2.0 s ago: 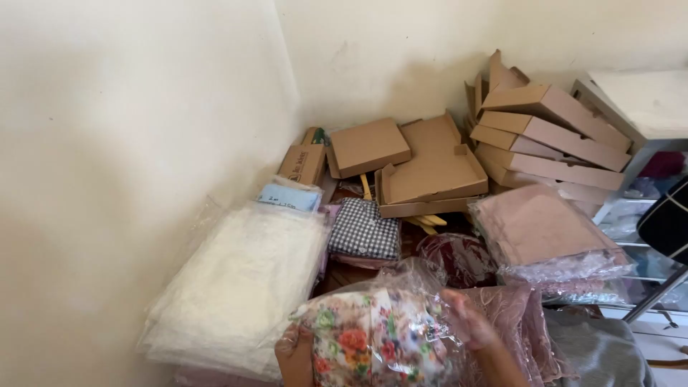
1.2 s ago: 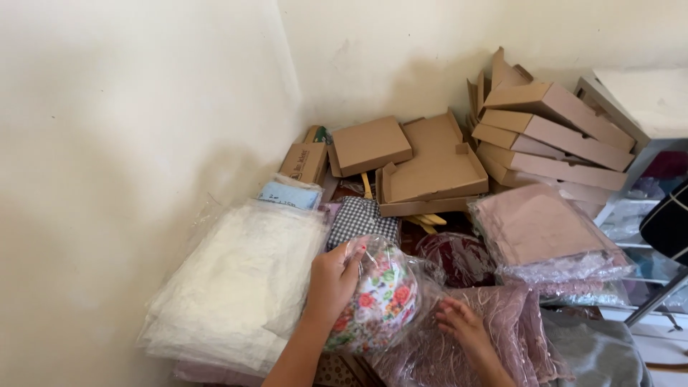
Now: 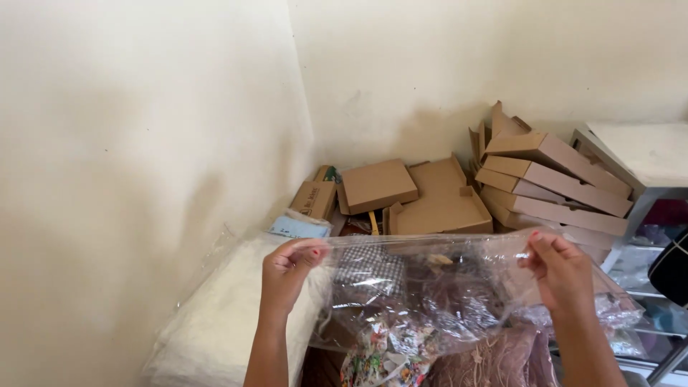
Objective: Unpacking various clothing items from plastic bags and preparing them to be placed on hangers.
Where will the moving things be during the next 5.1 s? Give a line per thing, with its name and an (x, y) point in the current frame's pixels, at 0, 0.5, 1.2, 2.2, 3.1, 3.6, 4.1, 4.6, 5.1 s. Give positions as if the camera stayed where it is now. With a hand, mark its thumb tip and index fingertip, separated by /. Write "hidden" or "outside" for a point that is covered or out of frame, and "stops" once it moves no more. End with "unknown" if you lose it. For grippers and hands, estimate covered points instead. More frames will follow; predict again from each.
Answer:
floral garment: (389, 353) (389, 353) (389, 353) (389, 353) (389, 353) (389, 353) (387, 358) (374, 352) (381, 376)
clear plastic bag: (419, 288) (420, 250) (417, 214) (410, 273) (221, 308) (244, 309) stops
left hand: (315, 248)/(319, 242) (288, 252)/(303, 242) (290, 290)/(297, 276) (356, 343)/(358, 328) (248, 381)/(237, 371) outside (393, 374)/(376, 343) (423, 383)/(431, 371) (393, 377)/(359, 348)
right hand: (537, 238)/(532, 244) (530, 242)/(541, 240) (408, 379)/outside (484, 284)/(479, 283) (369, 346)/(374, 350) unknown

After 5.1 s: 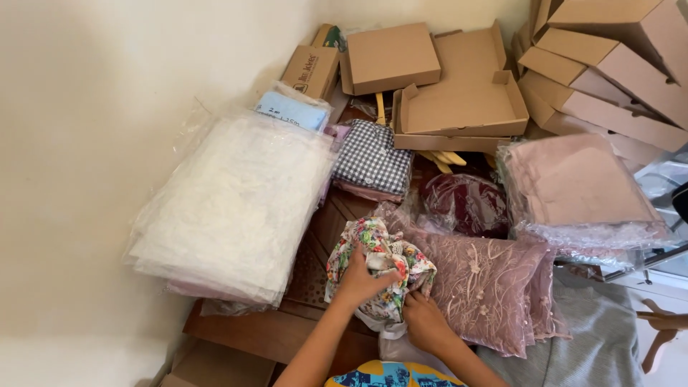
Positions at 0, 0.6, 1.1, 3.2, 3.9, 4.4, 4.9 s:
floral garment: (378, 269) (376, 280) (358, 268) (301, 379) stops
navy checkered garment: (372, 158) (372, 158) (372, 158) (365, 146) (407, 244) (358, 249) (390, 256)
clear plastic bag: (372, 158) (372, 158) (372, 158) (365, 147) (414, 240) (381, 242) (405, 258)
left hand: (392, 273)/(360, 244) (353, 286)/(349, 265) (333, 248)/(357, 238) (377, 255)/(359, 240) (351, 274)/(351, 253) (301, 269)/(305, 248) (325, 246)/(319, 234)
right hand: (415, 325)/(408, 317) (404, 262)/(400, 248) (377, 269)/(374, 242) (395, 155)/(392, 147) (521, 222)/(512, 213) (486, 238)/(469, 241) (446, 273)/(450, 253)

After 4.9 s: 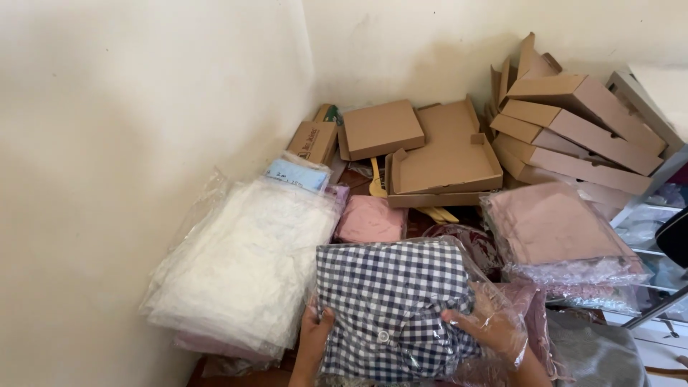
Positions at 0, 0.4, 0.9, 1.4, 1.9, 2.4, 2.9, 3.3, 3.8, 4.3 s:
navy checkered garment: (393, 309) (406, 291) (429, 293) (390, 321) stops
clear plastic bag: (409, 310) (378, 301) (303, 258) (354, 223) (384, 195) (402, 172) (477, 205) (460, 157) (435, 172) (391, 219)
left hand: (328, 300)/(322, 290) (273, 278)/(294, 263) (197, 302)/(216, 272) (234, 293)/(255, 258) (324, 297)/(325, 285) (335, 302)/(342, 290) (345, 264)/(338, 245) (317, 244)/(317, 240) (309, 253)/(309, 244) (284, 265)/(286, 261)
right hand: (452, 324)/(454, 303) (447, 287)/(467, 267) (459, 285)/(475, 283) (434, 231)/(426, 227) (473, 207)/(459, 212) (491, 212)/(456, 205) (414, 304)/(411, 300) (451, 281)/(447, 278) (441, 288)/(436, 282) (469, 191)/(479, 169)

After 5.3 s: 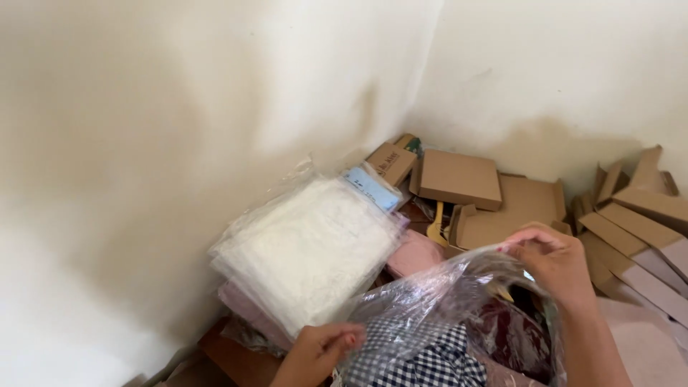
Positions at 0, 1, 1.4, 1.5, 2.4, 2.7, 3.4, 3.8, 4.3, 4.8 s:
navy checkered garment: (414, 355) (414, 355) (429, 367) (432, 365) outside stops
clear plastic bag: (446, 312) (317, 240) (327, 237) stops
pink satin garment: (415, 255) (415, 255) (415, 255) (415, 255) (439, 281) (492, 291) (415, 344) (459, 318) (485, 377) (506, 359)
clear plastic bag: (415, 255) (415, 255) (415, 255) (415, 255) (438, 282) (491, 294) (405, 357) (445, 341) (487, 385) (478, 350)
left hand: (351, 340)/(354, 321) (327, 309)/(296, 279) (442, 385)/(433, 347) outside/(435, 359) (429, 383)/(429, 371) (423, 370)/(421, 356) (411, 332)/(407, 313) (436, 282)/(425, 264) (530, 306)/(510, 294) (559, 287)/(542, 290)
right hand: (506, 254)/(505, 251) (457, 354)/(455, 351) outside/(438, 364) outside/(438, 368) (456, 290)/(455, 291) (511, 328)/(515, 309) (500, 371)/(488, 361) outside/(474, 367) outside outside/(508, 361)

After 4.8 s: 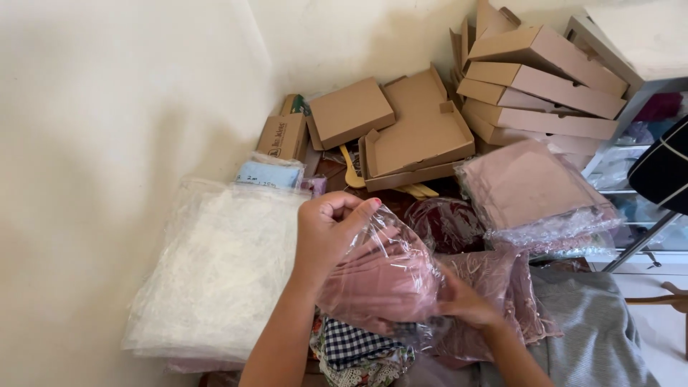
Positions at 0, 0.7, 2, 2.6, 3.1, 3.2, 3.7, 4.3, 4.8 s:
pink satin garment: (378, 279) (408, 277) (415, 283) stops
clear plastic bag: (382, 274) (376, 268) (365, 188) (404, 181) (460, 194) (460, 189) (446, 193) (387, 170) (391, 207)
left hand: (372, 204)/(367, 213) (318, 189)/(322, 193) (310, 274)/(313, 254) (353, 275)/(351, 263) (333, 251)/(336, 242) (334, 255)/(339, 250) (337, 260)/(343, 245) (343, 260)/(343, 254) (346, 269)/(342, 263)
right hand: (430, 310)/(429, 256) (416, 258)/(418, 232) (428, 222)/(423, 221) (410, 255)/(399, 251) (474, 258)/(464, 256) (482, 253)/(472, 250) (491, 229)/(479, 228) (469, 234)/(467, 240) (466, 237)/(479, 224)

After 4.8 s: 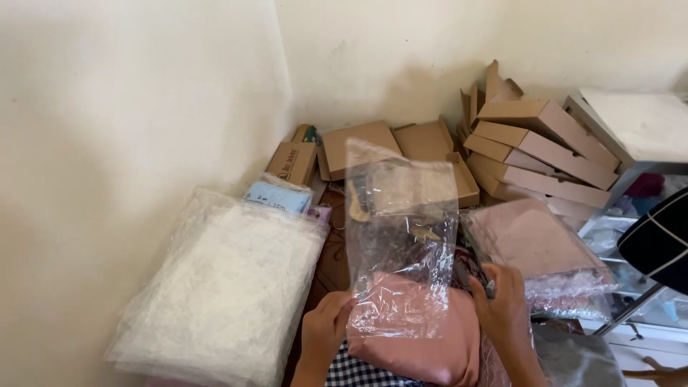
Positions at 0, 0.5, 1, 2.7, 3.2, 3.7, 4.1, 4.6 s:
pink satin garment: (414, 329) (414, 329) (414, 329) (414, 329) (414, 329) (408, 314) (407, 321) (408, 326)
clear plastic bag: (400, 242) (404, 257) (368, 274) (224, 273) stops
left hand: (351, 299)/(347, 293) (352, 315)/(348, 301) (279, 324)/(286, 321) (300, 354)/(304, 343) (302, 319)/(280, 303) (356, 342)/(358, 322) (391, 339)/(389, 313) (401, 358)/(392, 325)
right hand: (470, 279)/(484, 268) (386, 206)/(377, 211) (378, 191)/(390, 189) unknown

